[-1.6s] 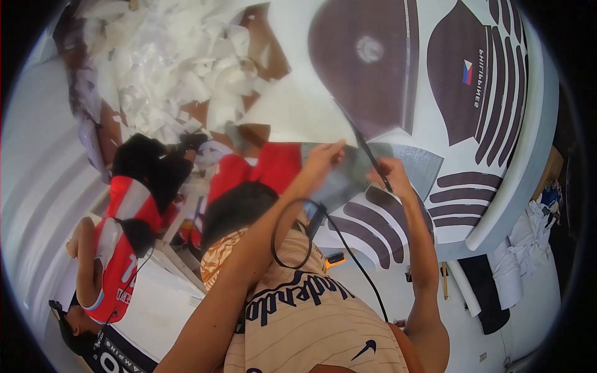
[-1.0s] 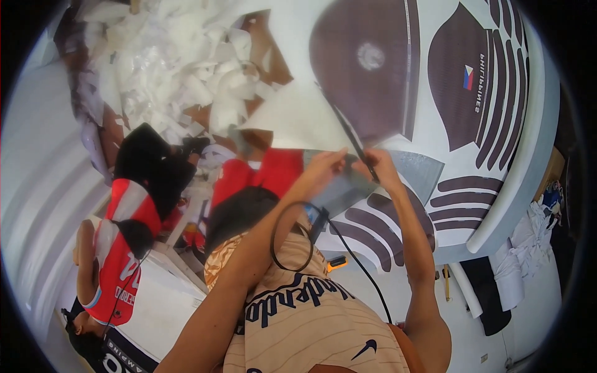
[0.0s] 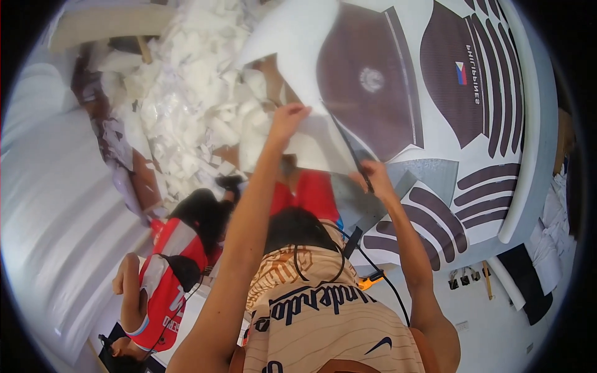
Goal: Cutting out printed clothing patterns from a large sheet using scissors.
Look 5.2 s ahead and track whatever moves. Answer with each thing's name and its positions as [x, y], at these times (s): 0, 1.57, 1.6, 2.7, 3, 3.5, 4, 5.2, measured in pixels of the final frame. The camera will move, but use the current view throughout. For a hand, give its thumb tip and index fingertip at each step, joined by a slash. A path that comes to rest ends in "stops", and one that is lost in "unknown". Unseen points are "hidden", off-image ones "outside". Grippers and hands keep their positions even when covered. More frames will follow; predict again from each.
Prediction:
long black scissors: [354, 157] [305, 115] [304, 114] [321, 57] [314, 82] [361, 64] [348, 55] [365, 25]
large printed pattern sheet: [424, 79] [410, 48] [410, 47] [409, 1] outside outside outside outside
white paper offcut: [303, 93] [291, 45] [290, 44] [296, 41] [294, 47] [293, 57] [292, 67] [298, 61]
left hand: [309, 109]/[308, 114] [296, 80]/[290, 86] [296, 80]/[290, 86] [290, 83]/[290, 88] [287, 86]/[286, 91] [287, 93]/[286, 101] [287, 104]/[285, 108] [289, 99]/[290, 101]
right hand: [350, 175]/[356, 178] [287, 132]/[291, 142] [287, 130]/[290, 140] [304, 65]/[305, 81] [298, 101]/[302, 117] [363, 82]/[362, 101] [342, 66]/[346, 80] [371, 42]/[381, 46]

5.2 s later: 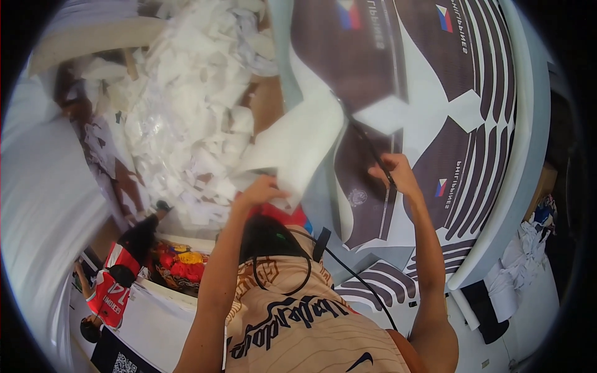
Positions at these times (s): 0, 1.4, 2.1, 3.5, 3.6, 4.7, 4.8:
long black scissors: [369, 146] [317, 98] [311, 183] [380, 260] [380, 257] [387, 243] [388, 239]
large printed pattern sheet: [420, 84] [414, 64] [434, 114] [419, 168] stops
white paper offcut: [297, 147] [284, 150] [234, 107] hidden hidden hidden hidden
brown sleeve pattern with round emblem: [362, 188] [362, 188] [362, 188] [357, 177] [356, 178] stops
left hand: [286, 196]/[285, 193] [286, 197]/[279, 199] [222, 138]/[211, 126] [343, 228]/[338, 219] [344, 229]/[339, 219] [345, 234]/[340, 223] [345, 234]/[340, 223]
right hand: [369, 171]/[377, 173] [307, 113]/[327, 126] [303, 212]/[311, 220] [371, 276]/[370, 280] [372, 273]/[373, 278] [379, 255]/[380, 259] [379, 250]/[381, 254]

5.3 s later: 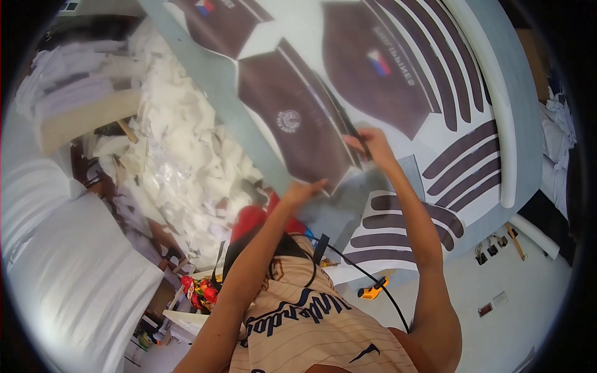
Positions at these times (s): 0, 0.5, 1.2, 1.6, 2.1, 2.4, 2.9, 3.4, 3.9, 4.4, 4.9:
long black scissors: [349, 126] [325, 88] [323, 154] [229, 119] [223, 98] [224, 98] [228, 92] [230, 81] [229, 71] [226, 62] [220, 56]
large printed pattern sheet: [331, 51] [324, 33] [301, 8] outside outside outside outside outside outside outside outside
left hand: [325, 182]/[320, 174] [325, 182]/[322, 177] [243, 92]/[241, 90] [242, 56]/[240, 62] [238, 59]/[235, 62] [238, 58]/[235, 63] [239, 59]/[232, 64] [238, 59]/[229, 65] [219, 49]/[214, 56] [213, 52]/[209, 55] [211, 49]/[202, 56]
right hand: [343, 139]/[358, 149] [316, 97]/[333, 109] [310, 170]/[318, 181] [217, 137]/[221, 154] [207, 108]/[209, 120] [206, 108]/[208, 119] [210, 102]/[213, 112] [214, 87]/[215, 99] [211, 74]/[210, 87] [210, 61]/[207, 74] [210, 52]/[202, 63]

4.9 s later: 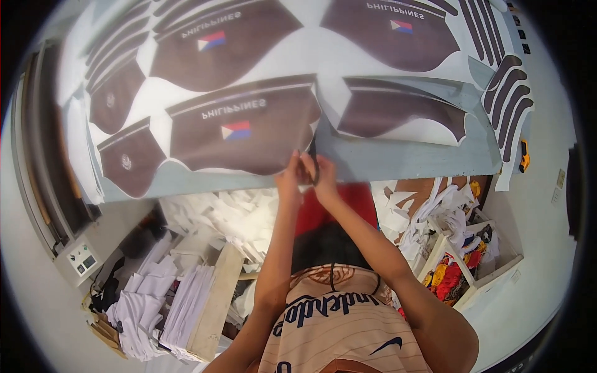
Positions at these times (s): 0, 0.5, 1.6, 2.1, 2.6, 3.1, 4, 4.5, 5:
long black scissors: [313, 147] [295, 153] [380, 166] [380, 20] [402, 62] [377, 44] [338, 29] [329, 30] [329, 39]
large printed pattern sheet: [280, 61] [280, 57] [312, 47] stops
brown sleeve pattern with round emblem: [403, 112] [403, 112] [403, 112] [395, 117] [399, 123] stops
left hand: [294, 152]/[296, 164] [270, 162]/[267, 158] [317, 160]/[338, 167] [351, 137]/[352, 139] [358, 142]/[353, 141] [362, 142]/[354, 139] [364, 143]/[359, 140] [364, 141]/[357, 137] [365, 143]/[361, 141]
right hand: [303, 155]/[306, 169] [286, 152]/[288, 165] [372, 185]/[369, 201] [397, 45]/[412, 53] [425, 65]/[436, 56] [400, 44]/[403, 29] [361, 9]/outside [347, 5]/outside [346, 12]/[324, 7]

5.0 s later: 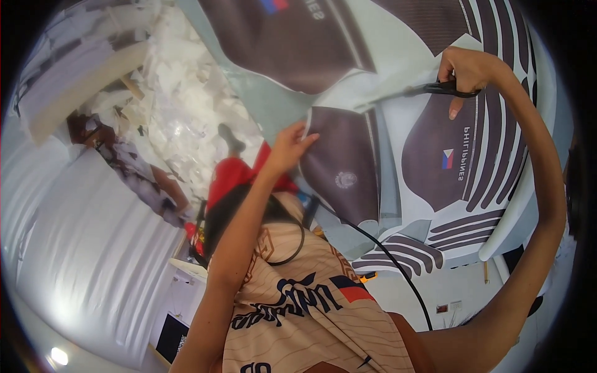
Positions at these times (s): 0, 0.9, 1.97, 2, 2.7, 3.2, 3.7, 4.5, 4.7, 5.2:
long black scissors: [424, 89] [415, 126] [404, 129] [404, 129] [400, 170] [384, 153] [383, 143] [396, 141] [396, 135] [394, 127]
brown sleeve pattern with round emblem: [343, 166] [340, 169] [341, 168] [341, 168] [349, 167] [361, 179] stops
left hand: [314, 137]/[314, 131] [316, 136]/[318, 126] [316, 135]/[318, 127] [315, 136]/[318, 127] [334, 118]/[318, 102] [350, 122]/[347, 101] [345, 121]/[352, 98] [357, 102]/[349, 91] [356, 71]/[364, 82] [352, 66]/[361, 75]
right hand: [459, 114]/[464, 90] [428, 153]/[447, 139] [409, 153]/[429, 139] [407, 153]/[428, 138] [393, 198]/[400, 201] [371, 170]/[377, 179] [372, 163]/[376, 171] [384, 158]/[389, 164] [386, 157]/[394, 166] [385, 150]/[391, 156]

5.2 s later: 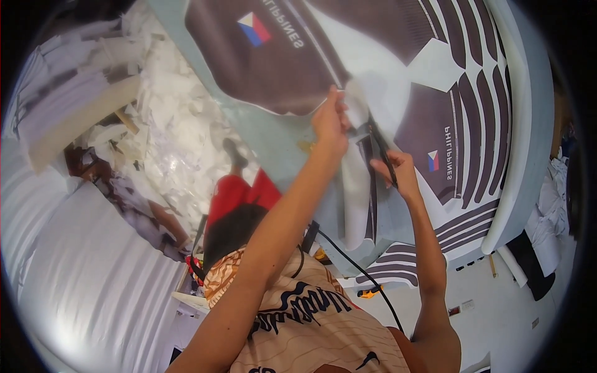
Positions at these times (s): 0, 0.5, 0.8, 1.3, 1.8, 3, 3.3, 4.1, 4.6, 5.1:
long black scissors: [378, 140] [370, 121] [367, 113] [356, 82] [336, 49] outside [344, 44] [165, 44] [177, 16] [175, 15]
large printed pattern sheet: [382, 65] [385, 63] [383, 60] [382, 57] [380, 52] [365, 19] [362, 18] [362, 18] outside outside
left hand: [333, 88]/[342, 96] [330, 88]/[342, 96] [332, 88]/[342, 98] [332, 90]/[342, 100] [334, 91]/[344, 101] [338, 90]/[346, 100] [314, 137]/[312, 144] outside outside outside
right hand: [372, 163]/[379, 168] [363, 145]/[374, 154] [358, 132]/[371, 142] [348, 103]/[362, 114] [331, 70]/[349, 85] outside/[303, 6] [335, 66]/[352, 93] [149, 73]/[156, 92] [152, 31]/[153, 41] [149, 28]/[152, 40]

